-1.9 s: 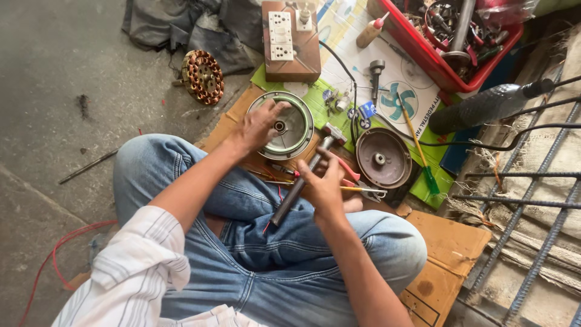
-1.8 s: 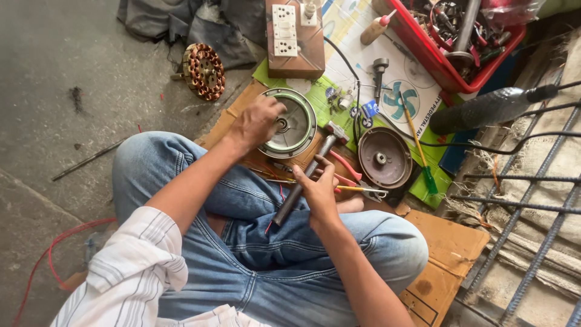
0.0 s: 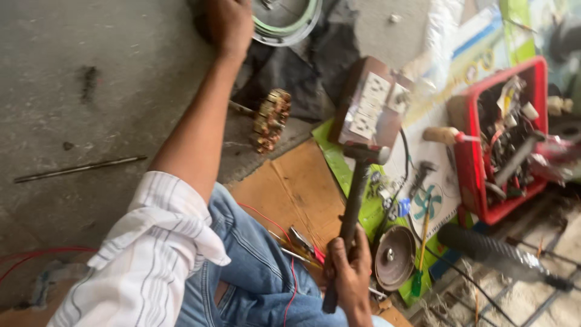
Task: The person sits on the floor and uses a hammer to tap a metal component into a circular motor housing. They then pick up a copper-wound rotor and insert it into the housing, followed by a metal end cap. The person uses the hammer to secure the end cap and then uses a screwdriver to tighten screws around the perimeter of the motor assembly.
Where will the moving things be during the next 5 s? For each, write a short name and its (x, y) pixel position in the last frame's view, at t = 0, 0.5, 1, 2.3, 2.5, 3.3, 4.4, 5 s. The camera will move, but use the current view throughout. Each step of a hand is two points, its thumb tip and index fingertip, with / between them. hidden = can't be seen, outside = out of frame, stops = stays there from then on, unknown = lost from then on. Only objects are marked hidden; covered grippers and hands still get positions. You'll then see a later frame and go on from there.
metal hammer: (351, 213) (315, 36) (306, 34) (319, 27) (306, 42) (314, 39) (313, 36) (312, 46)
round silver motor housing: hidden (275, 1) (281, 4) outside (287, 2) outside stops
green metal ring: hidden outside (279, 0) outside outside outside stops
right hand: (335, 239)/(339, 219) (315, 79)/(325, 35) (308, 72)/(314, 29) (318, 71)/(329, 25) (308, 81)/(308, 34) (309, 73)/(317, 28) (311, 75)/(321, 25) (310, 78)/(328, 32)

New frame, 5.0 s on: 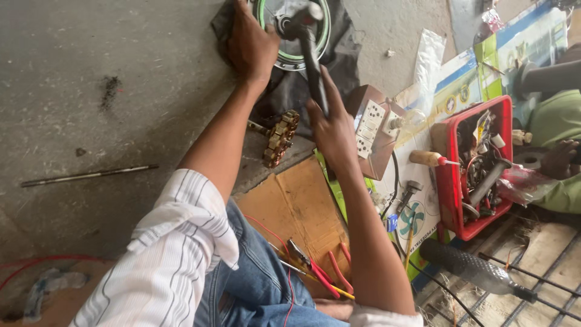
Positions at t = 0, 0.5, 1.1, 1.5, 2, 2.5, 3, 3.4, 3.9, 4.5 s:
metal hammer: (314, 73) (307, 252) (287, 263) stops
round silver motor housing: (289, 26) (287, 25) (314, 208) (334, 242) (317, 228) (311, 222) (237, 129) (170, 96) (178, 83) (335, 198)
green metal ring: (293, 25) (291, 24) (315, 208) (345, 253) (323, 258) (407, 279) (373, 259) (381, 273) stops
copper-wound rotor with shaft: (281, 138) (281, 138) (281, 138) (281, 138) (281, 138) (281, 138) (281, 138) (281, 138) (296, 156) (377, 263)
left hand: (272, 15)/outside (279, 3)/outside (285, 209)/(296, 199) (300, 237)/(320, 222) (295, 221)/(300, 198) (263, 207)/(303, 185) (189, 142)/(239, 123) (127, 106)/(199, 78) (134, 94)/(186, 57) (300, 177)/(344, 168)
right hand: (311, 101)/(330, 63) (287, 283)/(303, 249) (300, 282)/(310, 255) (318, 302)/(323, 288) (307, 282)/(328, 288) (436, 281)/(437, 272) (387, 257)/(397, 254) (286, 201)/(332, 143) (265, 177)/(314, 121) (340, 280)/(417, 239)

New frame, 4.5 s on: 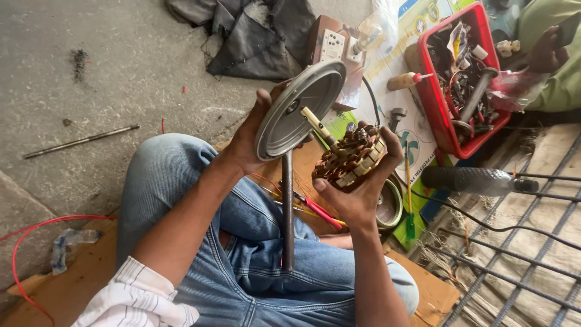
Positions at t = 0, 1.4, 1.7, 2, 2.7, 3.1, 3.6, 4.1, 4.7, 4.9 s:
metal hammer: (288, 200) (288, 200) (287, 196) (303, 179) (241, 103) (211, 71) (211, 74) (218, 57) (214, 75) (222, 51)
round silver motor housing: (300, 109) (270, 86) (172, 30) (166, 35) (172, 35) stops
copper-wound rotor with shaft: (350, 158) (260, 80) (169, 20) (164, 18) (177, 28) stops
left hand: (258, 90)/(304, 82) (252, 75)/(256, 61) (182, 17)/outside (178, 20)/(156, 1) (214, 57)/outside (216, 66)/outside (215, 63)/outside (215, 64)/outside (213, 59)/outside (215, 58)/outside
right hand: (317, 178)/(385, 130) (291, 147)/(328, 111) (269, 181)/(290, 144) (289, 161)/(295, 137) (236, 105)/(246, 66) (207, 79)/(210, 39) (210, 77)/(211, 34) (220, 68)/(225, 23) (211, 70)/(213, 23) (223, 64)/(229, 20)

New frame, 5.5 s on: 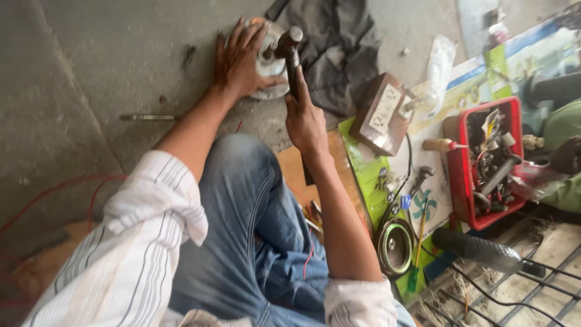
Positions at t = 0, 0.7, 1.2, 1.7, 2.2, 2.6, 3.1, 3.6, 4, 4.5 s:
metal hammer: (298, 95) (326, 178) (315, 227) (318, 239) stops
round silver motor housing: (261, 58) (265, 63) (270, 62) (311, 138) (335, 166) (325, 162) (314, 152) (318, 154) (339, 166) (345, 173)
copper-wound rotor with shaft: (270, 52) (266, 56) (247, 40) (315, 143) (341, 175) (331, 168) (319, 157) (324, 159) (345, 172) (350, 182)
left hand: (286, 85)/(266, 20) (286, 81)/(275, 38) (265, 36)/(259, 37) (310, 133)/(331, 135) (334, 171)/(348, 152) (325, 153)/(344, 158) (312, 143)/(336, 150) (319, 142)/(342, 149) (327, 145)/(351, 155) (340, 145)/(358, 166)
right hand: (288, 99)/(302, 65) (317, 183)/(330, 156) (299, 228)/(310, 213) (336, 224)/(383, 194) (324, 199)/(342, 166) (368, 196)/(362, 206) (420, 237)/(420, 238) (419, 235)/(423, 236) (335, 190)/(388, 159) (321, 196)/(368, 167)

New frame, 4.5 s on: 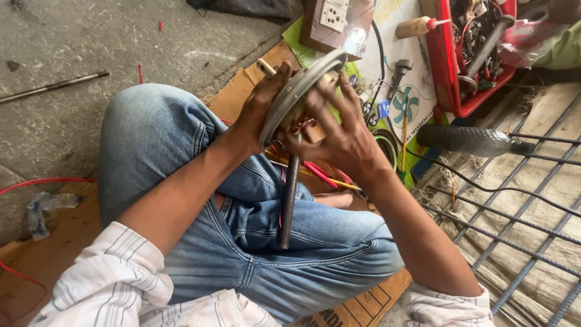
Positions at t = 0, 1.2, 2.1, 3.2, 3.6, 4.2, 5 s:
metal hammer: (291, 177) (291, 177) (291, 177) (291, 177) (291, 177) (291, 177) (424, 162)
round silver motor housing: (300, 96) (164, 207) (266, 60) (287, 69) (294, 72) (267, 55) (220, 60)
green metal ring: (384, 153) (371, 162) (461, 157) (308, 86) (306, 75) (277, 58) (220, 54)
copper-wound rotor with shaft: (307, 107) hidden (275, 65) (303, 70) (308, 77) (279, 60) (229, 52)
left hand: (282, 60)/(315, 83) (179, 84)/(222, 92) (247, 48)/(274, 43) (270, 35)/(309, 34) (278, 41)/(313, 40) (276, 38)/(307, 30) (212, 44)/(249, 50)
right hand: (275, 136)/(321, 83) (386, 159)/(404, 160) (495, 194)/(500, 161) (280, 97)/(328, 28) (291, 73)/(350, 12) (302, 131)/(346, 92) (411, 160)/(430, 138)

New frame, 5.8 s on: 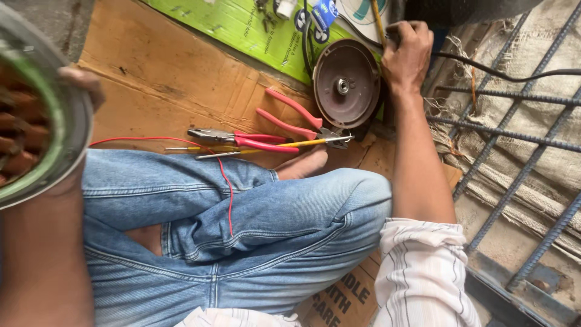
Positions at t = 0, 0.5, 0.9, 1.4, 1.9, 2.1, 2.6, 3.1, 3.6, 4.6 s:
metal hammer: (392, 55) (389, 41) (389, 41) (389, 41) (389, 41) (389, 41) (389, 41) (389, 41) (389, 41) hidden
round silver motor housing: (23, 114) (5, 68) (44, 54) (78, 51) (86, 40) (100, 43) (71, 31) (2, 38) (5, 28) (30, 17)
green metal ring: (9, 123) (24, 65) (60, 50) (98, 53) (105, 40) (117, 44) (81, 16) (10, 22) (17, 16) (47, 9)
copper-wound rotor with shaft: (9, 127) (38, 67) (76, 52) (109, 54) (115, 43) (126, 48) (89, 15) (15, 16) (28, 14) (54, 7)
round brown end cap: (347, 84) (347, 84) (347, 84) (347, 84) (347, 84) (347, 84) (347, 84) (347, 84) (351, 77) (380, 39)
red-handled combination pliers: (245, 140) (245, 140) (245, 140) (245, 140) (245, 140) (245, 140) (245, 140) (280, 104) (287, 105) (287, 105)
small metal spring: hidden (324, 32) outside (119, 67) (103, 54) (107, 63) (102, 19) (36, 14) (48, 12) (67, 5)
left hand: (20, 82)/(42, 71) (27, 66)/(75, 45) (9, 36)/(75, 5) outside (28, 23)/outside (1, 15)/outside outside outside outside outside
right hand: (385, 35)/(387, 26) (313, 36)/(312, 20) outside (130, 78)/(112, 49) (110, 77)/(113, 57) (116, 86)/(106, 42) (196, 82)/(189, 48) (278, 93)/(279, 80) (365, 49)/(391, 35) (416, 39)/(433, 17)

